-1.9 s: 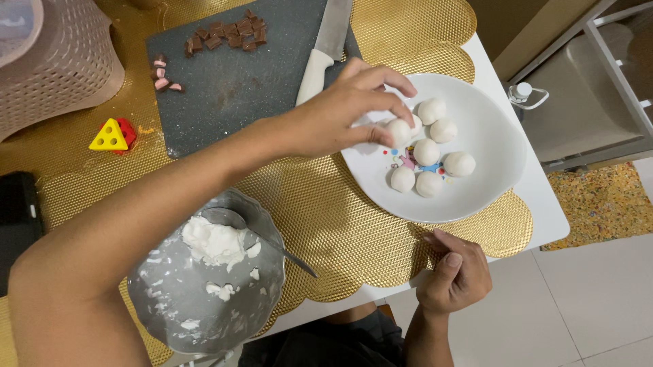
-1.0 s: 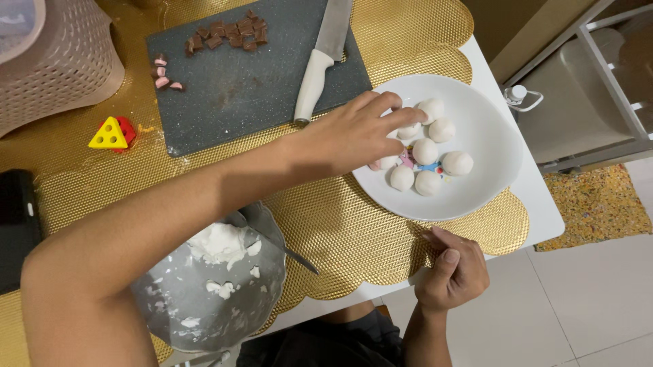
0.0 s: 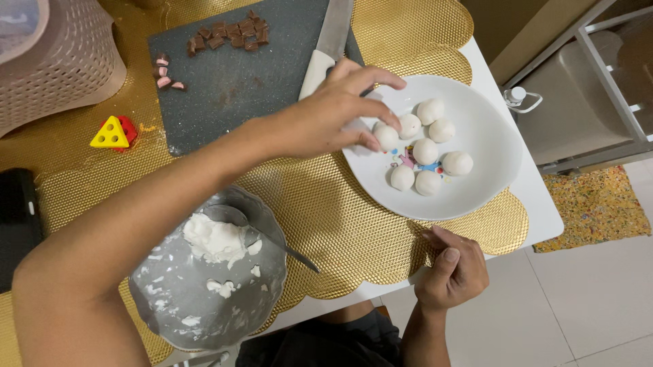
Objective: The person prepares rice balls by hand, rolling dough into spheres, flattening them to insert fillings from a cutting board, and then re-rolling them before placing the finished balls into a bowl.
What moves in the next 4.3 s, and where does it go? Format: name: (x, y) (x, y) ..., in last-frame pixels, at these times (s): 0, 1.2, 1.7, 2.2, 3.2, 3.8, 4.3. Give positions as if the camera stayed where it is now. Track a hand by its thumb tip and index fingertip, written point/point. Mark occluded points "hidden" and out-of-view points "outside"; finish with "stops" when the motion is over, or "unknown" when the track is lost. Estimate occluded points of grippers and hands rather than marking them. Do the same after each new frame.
white dough ball: (386, 137) (388, 157) (391, 158) (387, 150) (398, 136) (394, 139) (390, 154)
left hand: (375, 158)/(391, 137) (380, 159)/(390, 148) (380, 167)/(394, 156) (379, 170)/(391, 146) (392, 146)/(413, 129) (399, 155)/(415, 145) (390, 177)/(408, 145)

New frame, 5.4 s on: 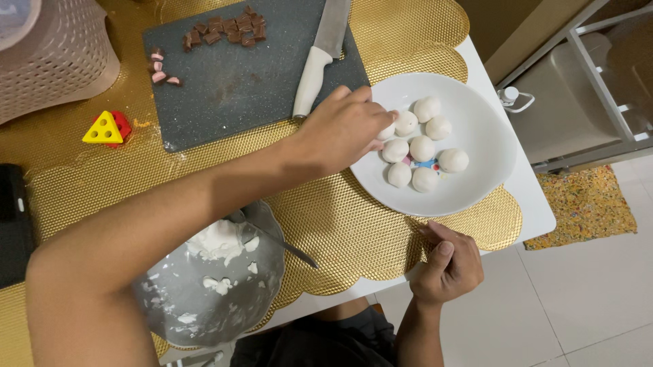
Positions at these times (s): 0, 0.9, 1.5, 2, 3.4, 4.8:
white dough ball: (385, 128) (383, 131) (384, 113) (383, 129) (380, 128) hidden
left hand: (382, 149)/(395, 116) (376, 151)/(385, 126) (381, 123)/(390, 104) (373, 134)/(392, 110) (383, 139)/(401, 109) (385, 155)/(395, 148)
right hand: (447, 236)/(435, 221) (447, 236)/(435, 221) (448, 236)/(435, 222) (449, 235)/(436, 221) (451, 235)/(438, 220) (424, 207)/(445, 194)

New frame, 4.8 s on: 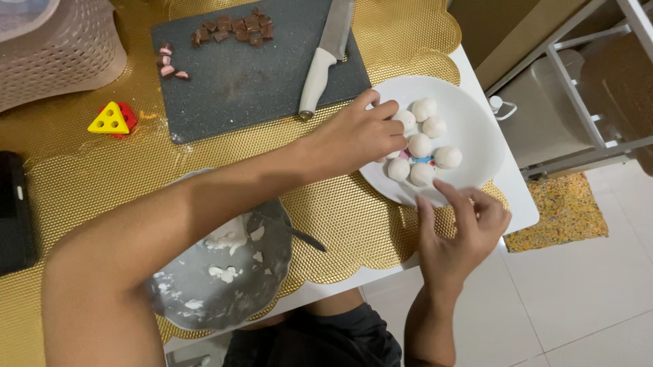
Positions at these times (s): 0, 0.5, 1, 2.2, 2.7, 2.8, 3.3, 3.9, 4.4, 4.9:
left hand: (384, 150)/(394, 144) (380, 150)/(390, 144) (380, 149)/(405, 134) (378, 134)/(382, 134) (380, 143)/(388, 143) (381, 138)/(386, 137) (370, 122)/(373, 119) (373, 118)/(374, 114) (373, 120)/(377, 115) (370, 128)/(383, 112)
right hand: (420, 199)/(440, 186) (385, 179)/(406, 160) (397, 183)/(409, 157) (434, 197)/(435, 167) (430, 201)/(433, 171) (431, 203)/(432, 172) (386, 160)/(400, 147) (373, 155)/(394, 135) (382, 151)/(398, 131) (417, 168)/(432, 143)

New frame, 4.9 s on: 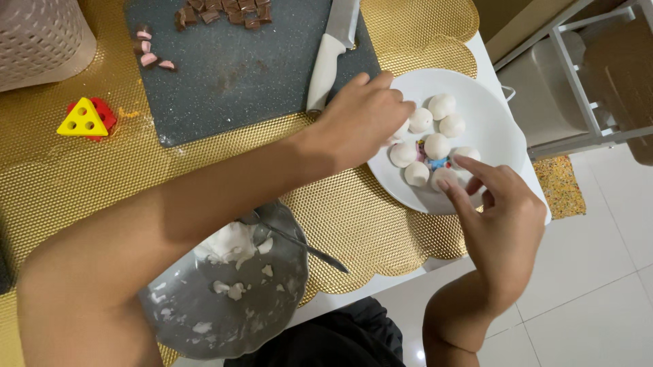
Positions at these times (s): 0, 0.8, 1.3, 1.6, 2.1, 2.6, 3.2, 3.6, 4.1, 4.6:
white dough ball: (400, 128) hidden hidden hidden (386, 150) stops
metal spoon: (289, 238) (289, 238) (289, 238) (289, 238) (289, 238) (304, 221) (229, 258) (238, 271) (245, 326) (222, 346)
piece of white dough: hidden hidden hidden hidden hidden hidden hidden (147, 365) outside outside
left hand: (387, 133)/(403, 116) (406, 158)/(409, 158) (399, 167)/(411, 162) (389, 158)/(416, 150) (266, 251)/(280, 209) (188, 310)/(186, 300) outside/(139, 313) outside/(149, 317) outside/(160, 320) (234, 354)/(223, 321)
right hand: (442, 182)/(460, 157) (469, 242)/(487, 220) (473, 250)/(488, 229) (476, 253)/(492, 232) (445, 257)/(461, 230) (314, 245)/(319, 236) (296, 270)/(233, 266) (291, 274)/(250, 268) (287, 313)/(268, 311) (288, 306)/(259, 301)

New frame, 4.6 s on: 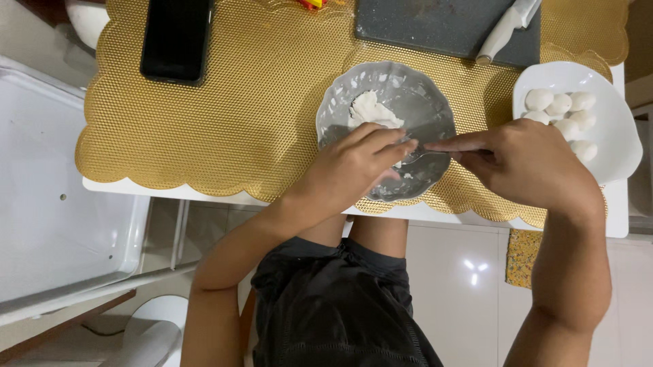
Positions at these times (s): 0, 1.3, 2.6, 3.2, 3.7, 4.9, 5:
metal spoon: (422, 150) (437, 148) stops
piece of white dough: (399, 158) (400, 116) (386, 133) (352, 132) (360, 142) (368, 140) (388, 153)
left hand: (398, 179)/(414, 142) (374, 82)/(398, 76) (351, 73)/(383, 41) (309, 65)/(371, 67) (319, 85)/(372, 40) (337, 100)/(372, 39) (359, 135)/(370, 52)
right hand: (458, 157)/(433, 147) (403, 154)/(432, 73) (400, 112)/(394, 99) (407, 118)/(410, 92) (371, 131)/(376, 117) (407, 136)/(416, 73) (365, 142)/(368, 70)

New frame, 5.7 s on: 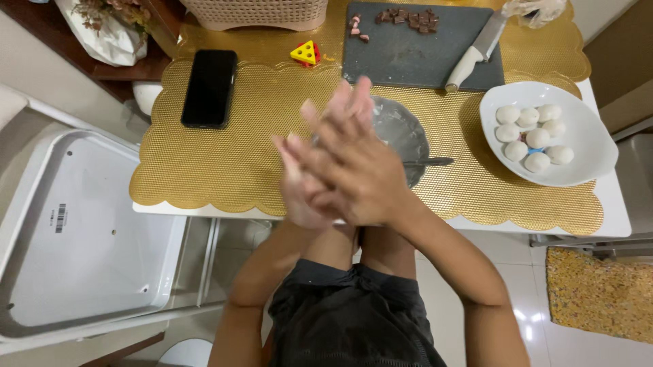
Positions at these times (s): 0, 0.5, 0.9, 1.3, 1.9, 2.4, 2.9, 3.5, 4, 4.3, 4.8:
piece of white dough: hidden hidden hidden hidden hidden (337, 154) (330, 154) (320, 155) (313, 142) (323, 147) (321, 148)
left hand: (280, 117)/(368, 81) (269, 122)/(348, 78) (306, 163)/(348, 86) (314, 118)/(385, 79) (304, 102)/(371, 66) (293, 109)/(346, 79) (284, 110)/(353, 75) (281, 114)/(338, 81) (286, 111)/(324, 79) (295, 108)/(330, 79) (295, 111)/(326, 87)
right hand: (292, 207)/(287, 138) (319, 188)/(307, 144) (316, 173)/(310, 120) (302, 229)/(308, 147) (291, 199)/(295, 115) (385, 151)/(363, 130) (338, 190)/(332, 160) (321, 195)/(317, 158) (321, 196)/(309, 147) (378, 98)/(364, 89) outside

